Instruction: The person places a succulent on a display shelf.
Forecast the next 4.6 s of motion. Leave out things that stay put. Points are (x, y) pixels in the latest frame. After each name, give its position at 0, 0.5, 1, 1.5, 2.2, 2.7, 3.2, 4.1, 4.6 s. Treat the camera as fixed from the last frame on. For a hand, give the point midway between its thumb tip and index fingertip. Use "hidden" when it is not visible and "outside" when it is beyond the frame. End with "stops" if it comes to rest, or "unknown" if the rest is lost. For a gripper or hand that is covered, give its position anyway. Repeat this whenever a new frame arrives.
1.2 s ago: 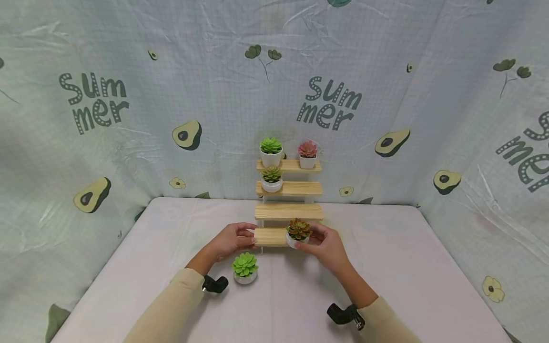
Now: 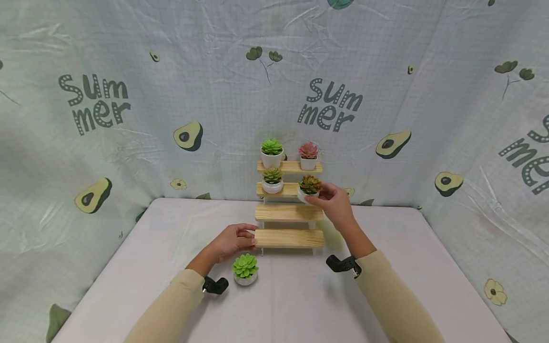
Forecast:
right hand: (305, 190) (308, 182) (308, 182) (309, 182) (313, 193) (291, 228) (264, 265) (245, 273) (243, 272)

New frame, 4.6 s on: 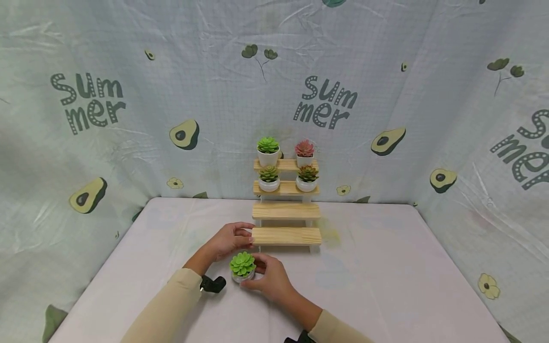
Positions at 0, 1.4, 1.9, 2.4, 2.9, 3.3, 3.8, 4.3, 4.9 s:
bright green succulent in low white pot: (243, 267) (260, 264) (261, 255) (265, 234) (268, 216) (269, 208) (269, 206) stops
right hand: (240, 270) (255, 268) (257, 257) (261, 237) (264, 219) (265, 210) stops

